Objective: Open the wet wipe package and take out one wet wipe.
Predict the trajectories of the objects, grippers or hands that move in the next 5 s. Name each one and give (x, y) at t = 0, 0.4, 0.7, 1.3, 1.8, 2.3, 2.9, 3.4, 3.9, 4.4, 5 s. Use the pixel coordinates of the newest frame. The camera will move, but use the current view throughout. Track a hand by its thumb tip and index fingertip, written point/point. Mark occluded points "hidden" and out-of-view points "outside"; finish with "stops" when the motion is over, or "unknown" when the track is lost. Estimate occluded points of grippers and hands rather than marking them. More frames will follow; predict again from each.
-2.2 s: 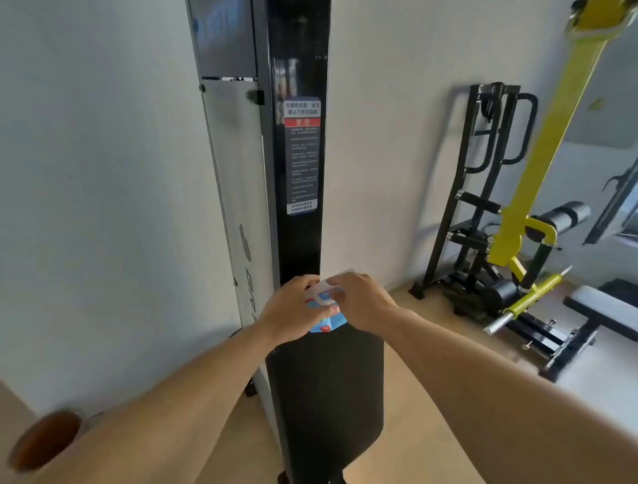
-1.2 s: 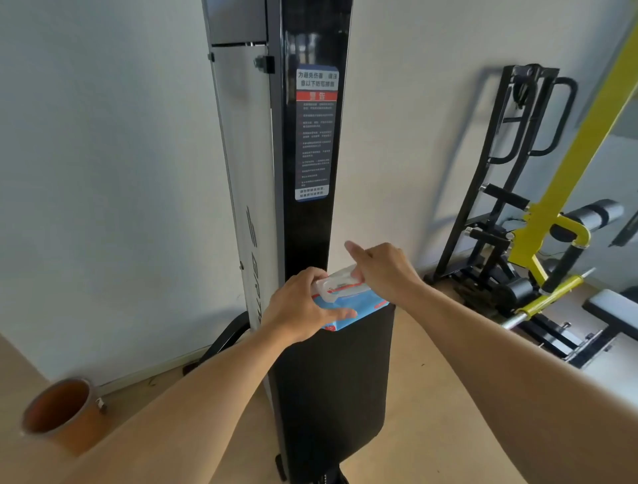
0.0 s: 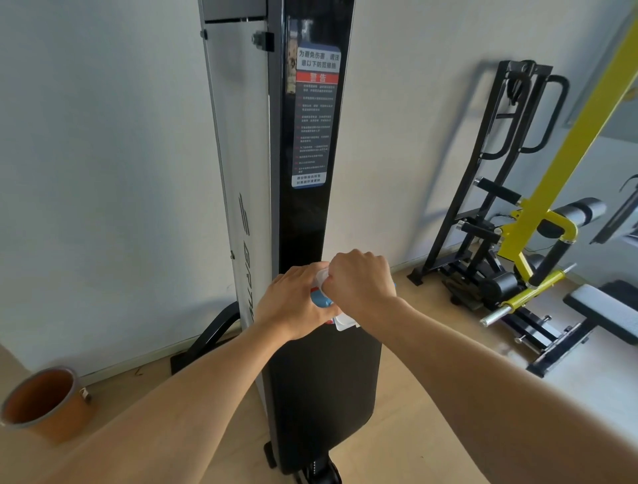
blue wet wipe package: (327, 296) (348, 285) (349, 286) (344, 290) (344, 294) (346, 293) (345, 294) (347, 292) (349, 288) (345, 296) (338, 299)
white wet wipe: hidden hidden hidden hidden hidden hidden hidden (344, 270) (346, 257) (333, 265) (333, 264)
left hand: (343, 302)/(329, 267) (346, 301)/(332, 268) (346, 303)/(334, 264) (348, 303)/(335, 269) (358, 326)/(336, 259) (355, 327)/(345, 270) (352, 328)/(343, 274) (352, 324)/(341, 271) (352, 323)/(337, 269) (341, 285)/(335, 268) (328, 279)/(321, 287)
right hand: (329, 270)/(339, 270) (376, 256)/(374, 263) (368, 262)/(359, 249) (346, 273)/(345, 257) (349, 278)/(340, 265) (348, 270)/(345, 274) (341, 277)/(341, 276) (346, 259)/(344, 262) (351, 231)/(351, 234) (335, 262)/(339, 256) (339, 242)/(333, 249)

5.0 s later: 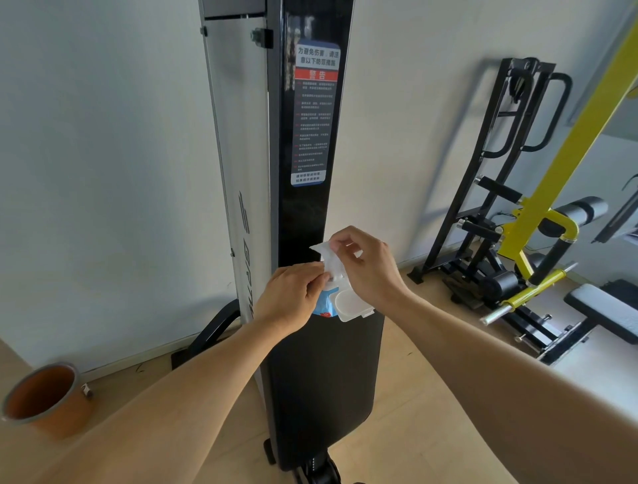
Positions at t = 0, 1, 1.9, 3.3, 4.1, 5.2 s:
white wet wipe: (332, 262) (343, 248) (338, 267) (346, 243) (357, 256) (371, 254)
left hand: (327, 277)/(320, 285) (327, 277)/(321, 277) (324, 279)/(320, 272) (336, 281)/(321, 261) (327, 280)/(329, 247) (328, 277)/(330, 272)
right hand: (338, 240)/(332, 247) (355, 218)/(347, 221) (343, 255)/(342, 259) (356, 201)/(352, 210) (368, 209)/(362, 209) (387, 198)/(383, 205)

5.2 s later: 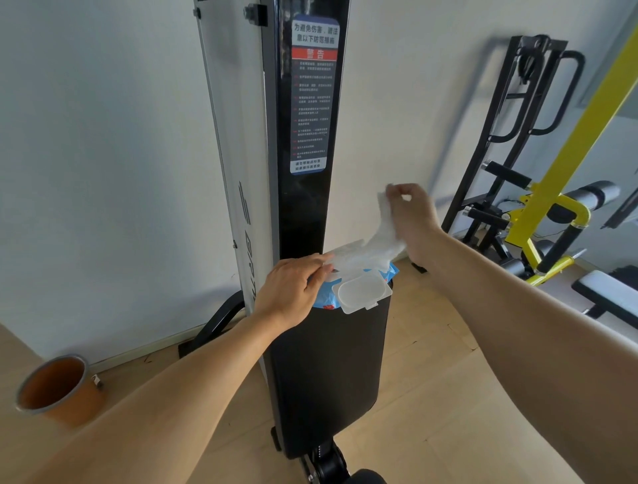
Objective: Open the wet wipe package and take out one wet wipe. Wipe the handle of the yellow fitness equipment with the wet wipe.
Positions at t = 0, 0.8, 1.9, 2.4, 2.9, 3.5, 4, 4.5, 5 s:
blue wet wipe package: (350, 282) (350, 279) (351, 281) (351, 282) (350, 276) (345, 277) (347, 276) (332, 268) (332, 268)
white wet wipe: (374, 244) (366, 238) (358, 253) (380, 245) (434, 324) (397, 310) (398, 308) (456, 334) (584, 402)
left hand: (330, 268)/(333, 262) (330, 267)/(324, 263) (323, 267)/(316, 263) (322, 266)/(314, 263) (349, 288)/(338, 251) (348, 289)/(325, 235) (344, 281)/(332, 249) (456, 331)/(446, 345) (571, 399)/(574, 414)
right hand: (390, 185)/(386, 193) (356, 226)/(357, 235) (367, 229)/(372, 229) (441, 194)/(435, 199) (409, 311)/(394, 302) (351, 257)/(366, 256) (355, 240)/(368, 254) (438, 240)/(420, 265) (594, 359)/(602, 355)

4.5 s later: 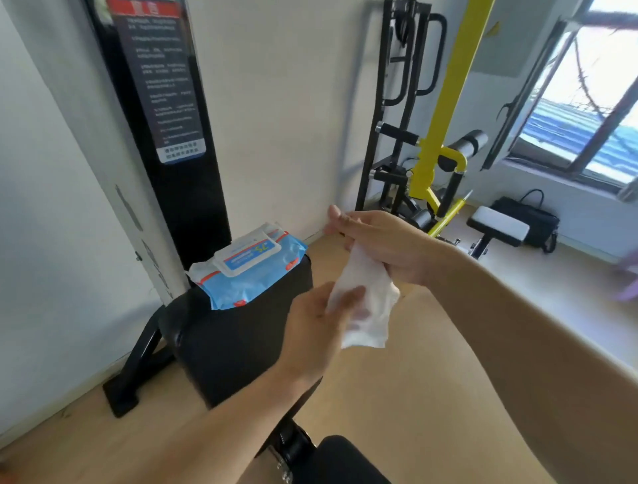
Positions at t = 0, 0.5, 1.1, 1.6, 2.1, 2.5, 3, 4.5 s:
white wet wipe: (365, 297) (479, 321) (538, 307) (514, 276) (477, 190) (459, 177) (449, 192) (450, 193)
left hand: (365, 295)/(360, 310) (470, 322)/(474, 333) (518, 291)/(530, 292) (507, 267)/(500, 268) (460, 186)/(451, 179) (464, 163)/(457, 166) (463, 166)/(454, 170) (463, 160)/(456, 151)
right hand: (329, 210)/(323, 238) (481, 283)/(486, 278) (575, 317)/(573, 313) (526, 266)/(516, 268) (487, 184)/(479, 187) (460, 177)/(459, 167) (450, 188)/(448, 182) (448, 187)/(447, 182)

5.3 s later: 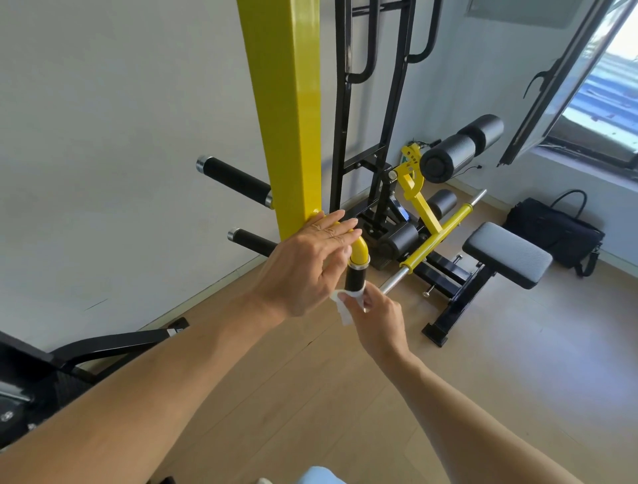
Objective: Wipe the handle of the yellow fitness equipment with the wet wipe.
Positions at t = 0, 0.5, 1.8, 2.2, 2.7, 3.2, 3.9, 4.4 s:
white wet wipe: (345, 304) (357, 279) (348, 296) (348, 304) (353, 287) (352, 284) (348, 293) (352, 271)
right hand: (344, 295)/(349, 286) (348, 274)/(363, 252) (348, 280)/(354, 270) (349, 292)/(353, 284) (356, 277)/(369, 254) (356, 275)/(372, 251) (347, 281)/(355, 267) (350, 255)/(358, 243)

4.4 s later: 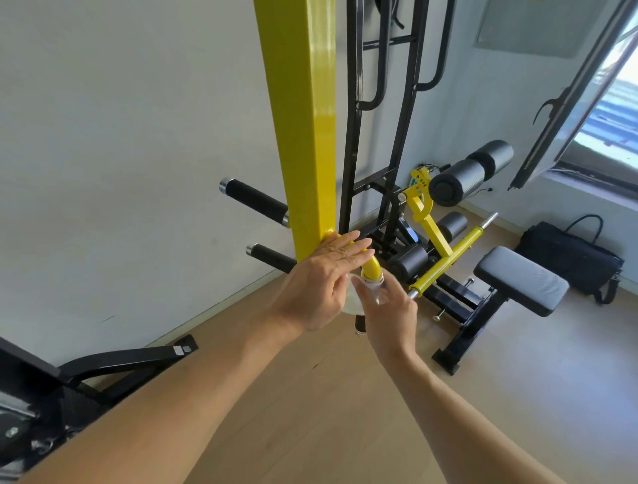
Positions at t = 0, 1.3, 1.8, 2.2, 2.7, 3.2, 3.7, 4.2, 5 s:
white wet wipe: (358, 297) (357, 310) (342, 347) (328, 309) (237, 249) (242, 269) (244, 268) (249, 268) (247, 273)
left hand: (345, 268)/(369, 243) (346, 268)/(368, 243) (349, 283)/(363, 245) (270, 282)/(276, 263) (227, 271)/(230, 243) (231, 259)/(246, 248) (239, 257)/(251, 254) stops
right hand: (356, 282)/(364, 269) (354, 296)/(363, 284) (339, 331)/(338, 341) (323, 294)/(320, 309) (234, 246)/(236, 249) (247, 262)/(251, 257) (242, 271)/(251, 260) (245, 271)/(262, 265) (242, 271)/(253, 261)

